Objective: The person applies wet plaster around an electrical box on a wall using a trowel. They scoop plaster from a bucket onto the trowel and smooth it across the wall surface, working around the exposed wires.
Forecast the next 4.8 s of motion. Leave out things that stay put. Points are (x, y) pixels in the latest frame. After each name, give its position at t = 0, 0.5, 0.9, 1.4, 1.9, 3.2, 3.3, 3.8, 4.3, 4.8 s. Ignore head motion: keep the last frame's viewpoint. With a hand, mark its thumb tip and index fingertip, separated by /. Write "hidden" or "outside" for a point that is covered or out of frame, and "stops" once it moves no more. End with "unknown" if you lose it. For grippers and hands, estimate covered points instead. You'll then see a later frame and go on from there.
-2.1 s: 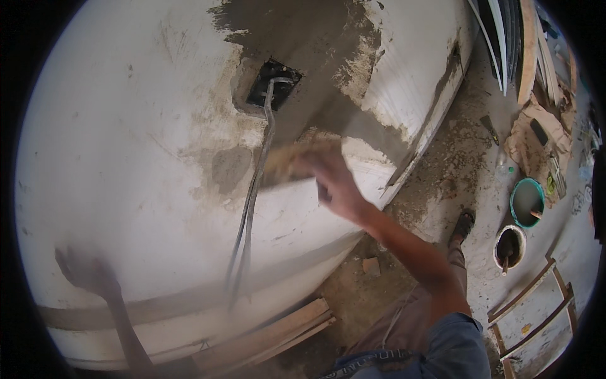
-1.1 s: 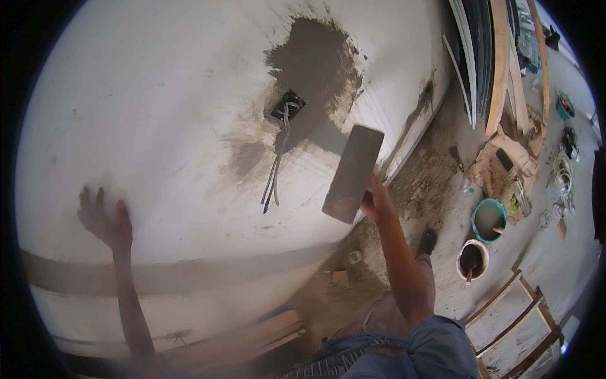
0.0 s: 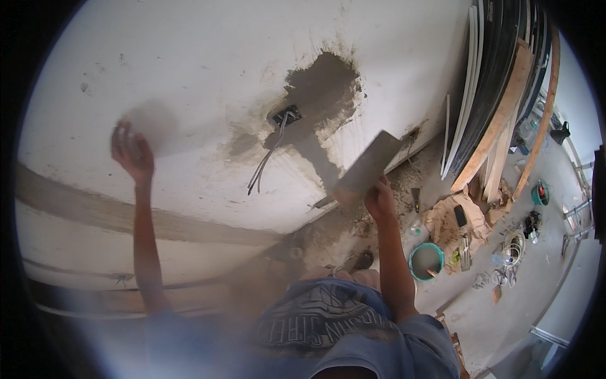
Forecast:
rectangular wooden plastering float: (367, 169) (345, 148) (336, 134) (334, 109) (326, 96) (323, 96) (323, 103) (367, 183) (355, 237) (344, 265)
left hand: (143, 131)/(131, 121) (124, 121)/(107, 110) (124, 122)/(107, 110) (124, 123)/(106, 112) (127, 122)/(108, 109) (126, 122)/(104, 111) (123, 124)/(99, 115) (134, 138)/(116, 128) (333, 241)/(342, 245) (337, 261)/(337, 265)
right hand: (375, 180)/(372, 165) (351, 154)/(348, 139) (338, 148)/(342, 133) (345, 119)/(335, 110) (335, 106)/(325, 98) (331, 102)/(321, 94) (331, 113)/(324, 106) (368, 189)/(368, 179) (365, 247)/(362, 229) (390, 298)/(395, 296)

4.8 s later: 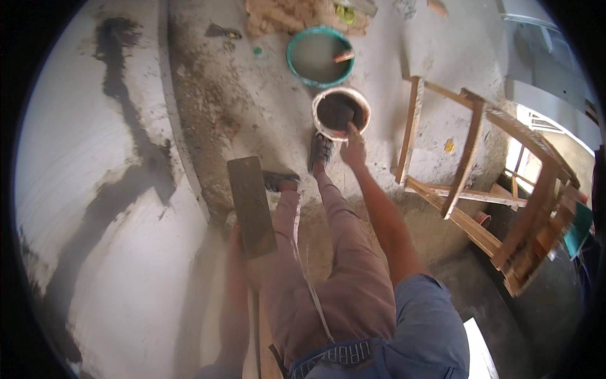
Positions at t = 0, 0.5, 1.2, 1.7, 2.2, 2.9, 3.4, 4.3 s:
rectangular wooden plastering float: (251, 207) (282, 182) (283, 163) (285, 156) (297, 130) (324, 122) (317, 126) (262, 273)
pointed metal trowel with wooden handle: (349, 121) (349, 112) (345, 116) (341, 120) (347, 136) (364, 149) (371, 141) hidden
left hand: (237, 221)/(247, 215) (268, 193)/(278, 189) (271, 173)/(281, 167) (279, 165)/(287, 161) (292, 137)/(296, 131) (310, 132)/(322, 123) (301, 139)/(317, 128) (279, 347)/(264, 260)
right hand: (344, 142)/(347, 131) (349, 128)/(352, 119) (348, 131)/(351, 123) (341, 134)/(345, 126) (365, 159)/(365, 152) (374, 166)/(376, 152) (371, 168)/(376, 160) (328, 269)/(288, 268)

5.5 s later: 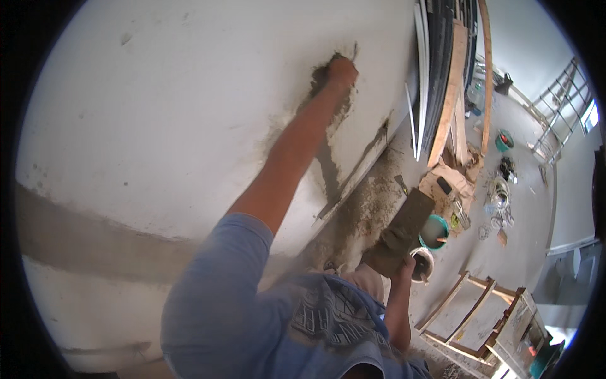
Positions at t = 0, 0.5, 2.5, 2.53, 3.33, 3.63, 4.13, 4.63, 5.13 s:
rectangular wooden plastering float: (400, 233) (372, 194) (276, 135) (271, 131) (304, 144) (301, 119) (264, 118) (314, 107) (269, 142)
bunch of electrical wires: (352, 59) (353, 88) (347, 95) stops
left hand: (357, 69)/(348, 71) (357, 85)/(355, 79) (123, 154)/(111, 144) (124, 153)/(111, 143) (122, 154)/(110, 146) (122, 154)/(110, 145) (124, 157)/(110, 148) stops
right hand: (404, 248)/(395, 234) (374, 208)/(367, 193) (280, 144)/(288, 135) (275, 144)/(283, 133) (307, 151)/(310, 143) (303, 126)/(313, 121) (278, 129)/(287, 118) (319, 110)/(325, 105) (281, 153)/(286, 138)

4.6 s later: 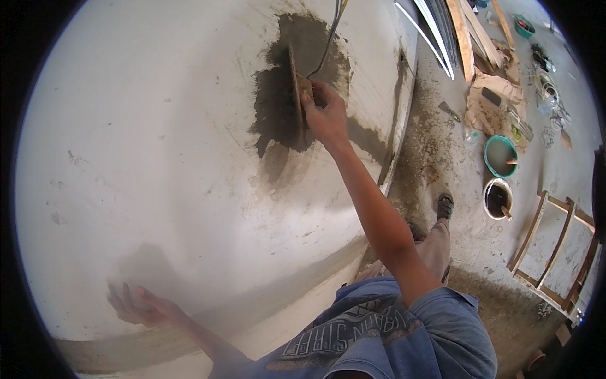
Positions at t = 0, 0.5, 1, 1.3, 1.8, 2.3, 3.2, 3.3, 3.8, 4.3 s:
rectangular wooden plastering float: (297, 95) (265, 172) (331, 137) (303, 118) (336, 159) (326, 118) (284, 183) (293, 166) (320, 105) (359, 109)
left hand: (136, 288)/(125, 282) (136, 289)/(124, 283) (137, 288)/(125, 282) (136, 288)/(125, 283) (137, 294)/(124, 286) (136, 296)/(121, 287) (139, 297)/(122, 288) (139, 298)/(123, 288) (138, 300)/(122, 291) (135, 309)/(121, 293)
right hand: (304, 95)/(309, 83) (286, 176)/(283, 155) (339, 143)/(335, 129) (318, 133)/(317, 116) (343, 165)/(344, 154) (333, 124)/(335, 113) (307, 178)/(302, 165) (322, 171)/(317, 158) (338, 111)/(323, 107) (374, 116)/(369, 102)

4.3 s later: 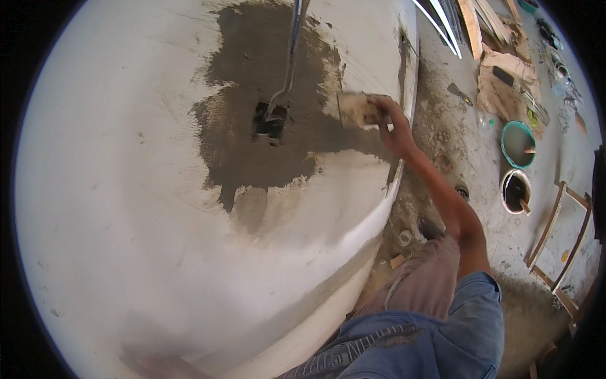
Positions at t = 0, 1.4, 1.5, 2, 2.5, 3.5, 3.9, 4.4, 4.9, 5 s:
rectangular wooden plastering float: (360, 110) (286, 194) (293, 239) (367, 193) (357, 156) (327, 141) (327, 140) (355, 126) (312, 48) (302, 47)
left hand: (141, 364)/(126, 347) (141, 365)/(128, 349) (139, 364)/(127, 349) (147, 364)/(129, 344) (145, 354)/(131, 341) stops
right hand: (380, 117)/(373, 100) (326, 198)/(301, 184) (321, 235)/(297, 226) (378, 197)/(366, 175) (365, 146)/(347, 133) (339, 135)/(308, 130) (340, 135)/(314, 133) (375, 124)/(352, 114) (336, 64)/(311, 58) (324, 62)/(298, 60)

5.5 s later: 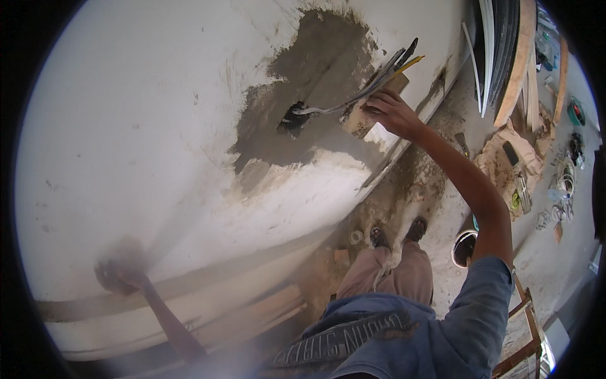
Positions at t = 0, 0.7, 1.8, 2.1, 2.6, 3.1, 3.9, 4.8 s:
rectangular wooden plastering float: (375, 104) (346, 72) (347, 119) (316, 154) (357, 45) (352, 71) (366, 107) (366, 85)
right hand: (374, 112)/(360, 105) (348, 95)/(329, 93) (358, 127)/(347, 111) (331, 155)/(320, 144) (357, 59)/(343, 47) (354, 89)/(339, 80) (373, 107)/(365, 90) (371, 87)/(356, 77)

